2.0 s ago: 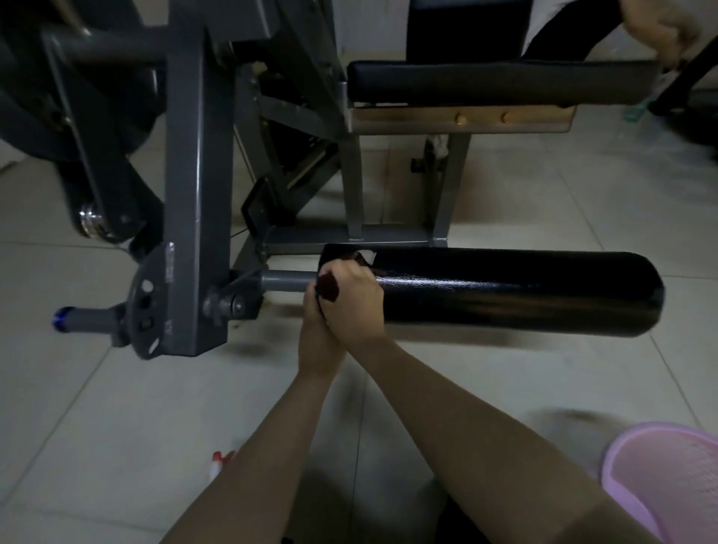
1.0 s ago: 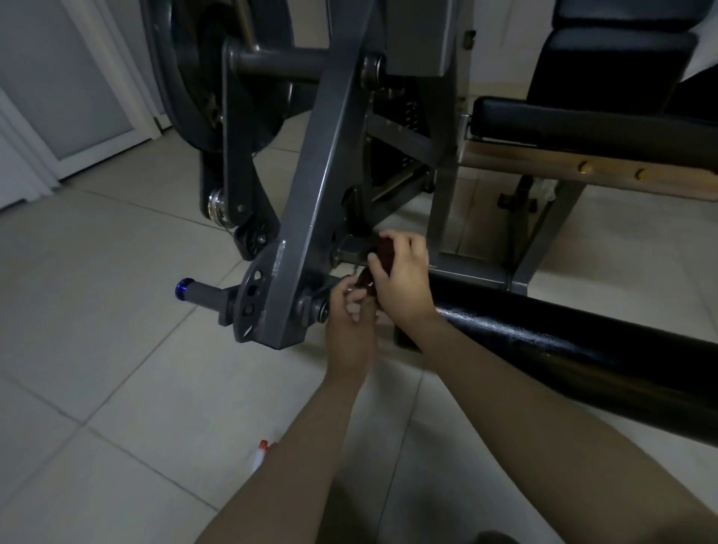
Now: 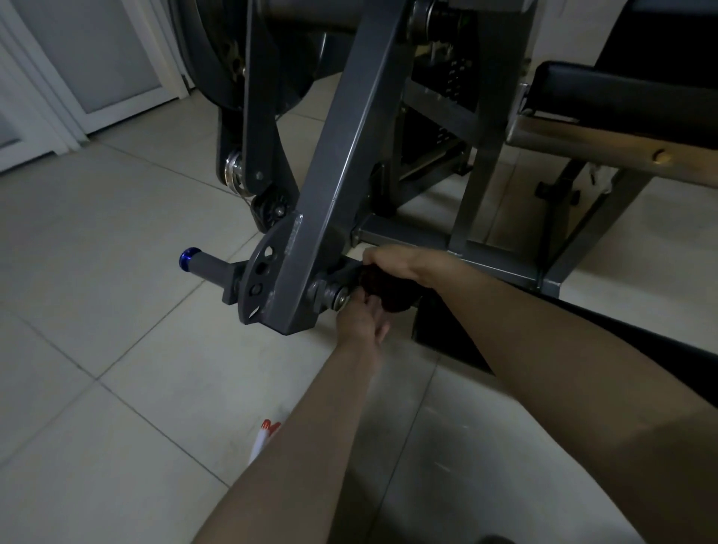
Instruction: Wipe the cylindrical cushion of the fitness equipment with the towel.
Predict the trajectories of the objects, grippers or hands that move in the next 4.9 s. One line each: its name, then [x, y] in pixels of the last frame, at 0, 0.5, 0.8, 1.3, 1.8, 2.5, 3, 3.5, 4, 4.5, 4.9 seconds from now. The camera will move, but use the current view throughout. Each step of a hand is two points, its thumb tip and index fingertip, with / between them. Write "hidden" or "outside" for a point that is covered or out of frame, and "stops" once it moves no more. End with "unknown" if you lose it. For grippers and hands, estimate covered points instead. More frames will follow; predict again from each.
dark red-brown towel: [392, 289] [394, 305] [384, 309] [395, 293] [398, 292] [398, 296] [392, 320] [401, 403] [324, 376] hidden hidden
left hand: [366, 294]/[376, 296] [386, 309]/[397, 311] [377, 306]/[395, 306] [387, 304]/[399, 299] [387, 279]/[390, 284] [399, 287]/[398, 300] [377, 291]/[378, 303] [396, 328]/[392, 317] [296, 369]/[320, 373] unknown
right hand: [365, 265]/[370, 283] [392, 299]/[394, 282] [384, 281]/[386, 274] [372, 269]/[378, 266] [430, 273]/[432, 271] [432, 281]/[433, 280] [422, 289]/[417, 273] [408, 332]/[383, 337] [349, 353]/[326, 364] unknown

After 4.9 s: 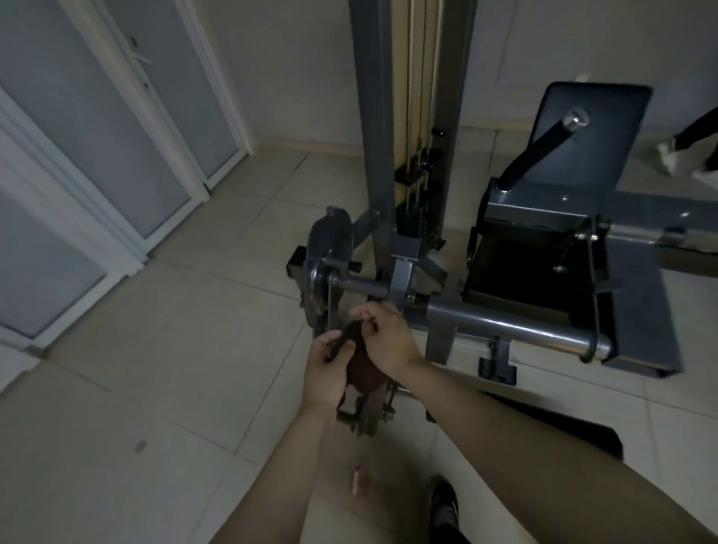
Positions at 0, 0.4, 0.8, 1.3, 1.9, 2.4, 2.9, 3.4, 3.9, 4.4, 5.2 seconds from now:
dark red-brown towel: [361, 361] [379, 289] [427, 260] [516, 299] [524, 304] [540, 314] [432, 300] [516, 306] [467, 297] [500, 305] [365, 352]
left hand: [351, 345]/[347, 340] [370, 263]/[378, 256] [425, 239]/[437, 232] [513, 323]/[537, 313] [534, 310]/[531, 306] [571, 335]/[575, 323] [472, 296]/[467, 296] [522, 340]/[543, 313] [470, 325]/[474, 319] [482, 333]/[493, 327] [366, 320]/[365, 318]
right hand: [370, 321]/[352, 314] [389, 248]/[377, 244] [453, 229]/[442, 222] [569, 295]/[563, 278] [598, 300]/[620, 275] [604, 311]/[602, 289] [563, 323]/[552, 316] [571, 320]/[559, 316] [549, 317]/[539, 309] [548, 308]/[550, 302] [440, 285]/[437, 289]

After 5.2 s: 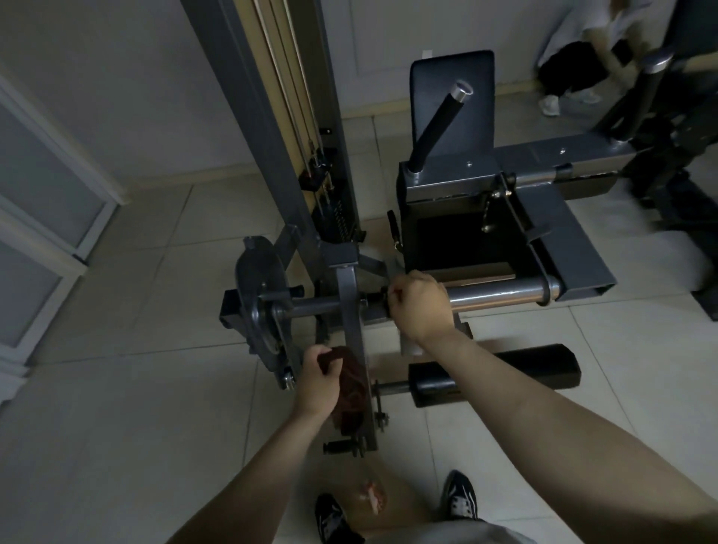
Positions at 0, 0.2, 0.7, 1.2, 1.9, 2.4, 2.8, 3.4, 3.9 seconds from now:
dark red-brown towel: [347, 387] [316, 367] [364, 286] [392, 264] [377, 265] [379, 273] [381, 260] stops
left hand: [335, 354]/[332, 352] [310, 348]/[308, 340] [355, 260]/[360, 257] [363, 226]/[367, 224] [364, 246]/[366, 244] [367, 251]/[374, 252] [372, 255]/[373, 259] [370, 252]/[366, 261] [368, 248]/[363, 255]
right hand: [396, 291]/[394, 294] [373, 293]/[371, 290] [359, 272]/[348, 255] [395, 255]/[395, 261] [381, 262]/[381, 256] [382, 259]/[382, 259] [380, 265]/[381, 259] stops

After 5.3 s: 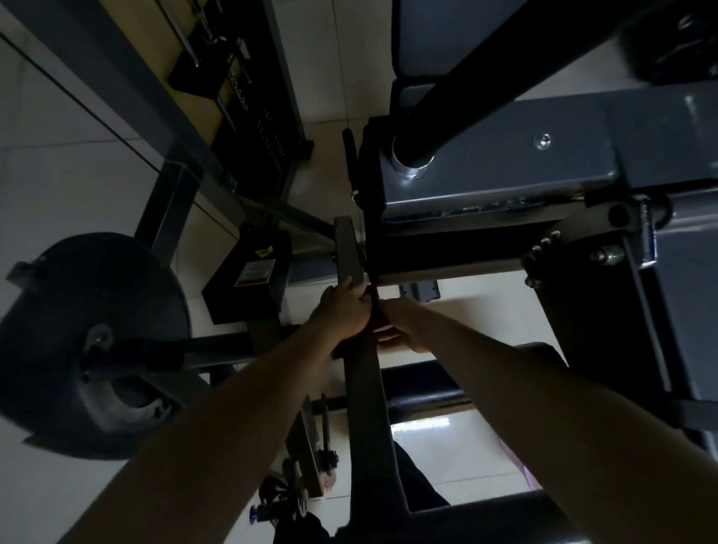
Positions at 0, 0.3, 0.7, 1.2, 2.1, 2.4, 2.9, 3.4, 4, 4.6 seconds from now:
dark red-brown towel: [372, 305] [377, 326] [379, 384] [379, 390] [401, 540] outside [494, 527] [532, 522] outside outside
left hand: [367, 291]/[365, 273] [371, 310]/[375, 314] [383, 381]/[389, 369] [378, 389]/[381, 372] outside/[421, 540] outside outside outside outside outside/[95, 519]
right hand: [372, 304]/[366, 323] [370, 328]/[367, 335] [395, 394]/[387, 395] [384, 385]/[387, 379] outside/[426, 529] outside/[388, 522] outside/[593, 516] outside/[555, 527] outside outside

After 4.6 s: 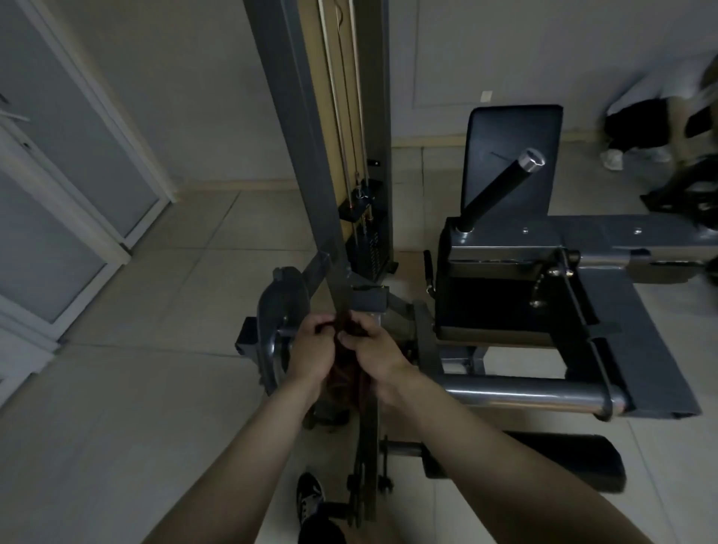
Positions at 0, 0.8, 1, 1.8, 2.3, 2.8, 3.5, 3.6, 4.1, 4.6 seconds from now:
dark red-brown towel: [344, 361] [373, 275] [362, 287] [368, 286] [368, 289] [367, 287] [376, 278] [380, 279] [391, 283] [381, 279]
left hand: [329, 324]/[337, 314] [350, 291]/[351, 287] [356, 286]/[366, 279] [359, 282]/[365, 281] [360, 279]/[367, 279] [359, 280]/[366, 280] [359, 281]/[365, 280] [360, 283]/[366, 282] [357, 284]/[358, 282] [357, 286]/[359, 287]
right hand: [342, 333]/[335, 316] [373, 275]/[369, 269] [363, 284]/[357, 287] [366, 280]/[358, 282] [377, 281]/[374, 281] [367, 279]/[359, 280] [382, 278]/[378, 278] [378, 280]/[373, 285] [390, 283]/[387, 292] [380, 285]/[378, 282]

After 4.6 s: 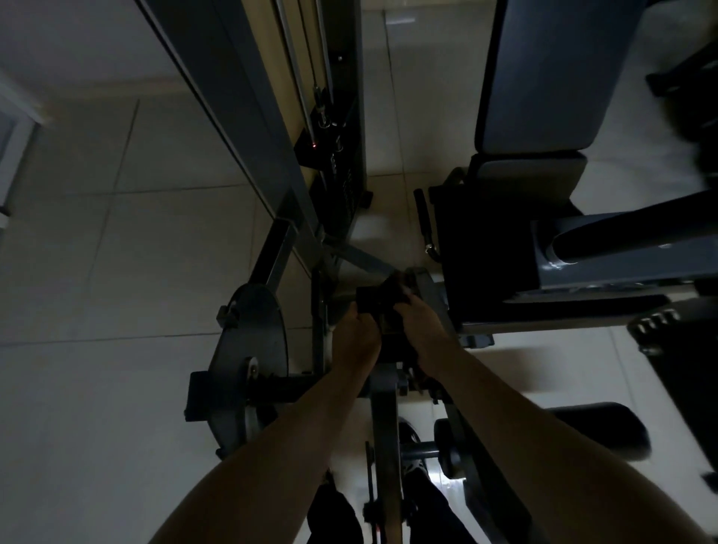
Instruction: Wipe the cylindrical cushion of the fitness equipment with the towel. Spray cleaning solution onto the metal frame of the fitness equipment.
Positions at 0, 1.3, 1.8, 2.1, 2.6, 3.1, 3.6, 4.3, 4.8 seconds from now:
dark red-brown towel: [392, 295] [342, 339] outside outside outside outside outside outside outside
pink spray bottle with white and red nozzle: hidden [377, 516] [377, 516] [377, 516] [377, 516] [377, 518] outside outside outside
left hand: [359, 315]/[357, 306] [349, 345]/[358, 329] [318, 502]/[319, 459] outside outside outside outside outside outside
right hand: [393, 308]/[386, 297] [350, 329]/[348, 332] [343, 506]/[325, 505] outside outside outside/[369, 543] outside outside outside

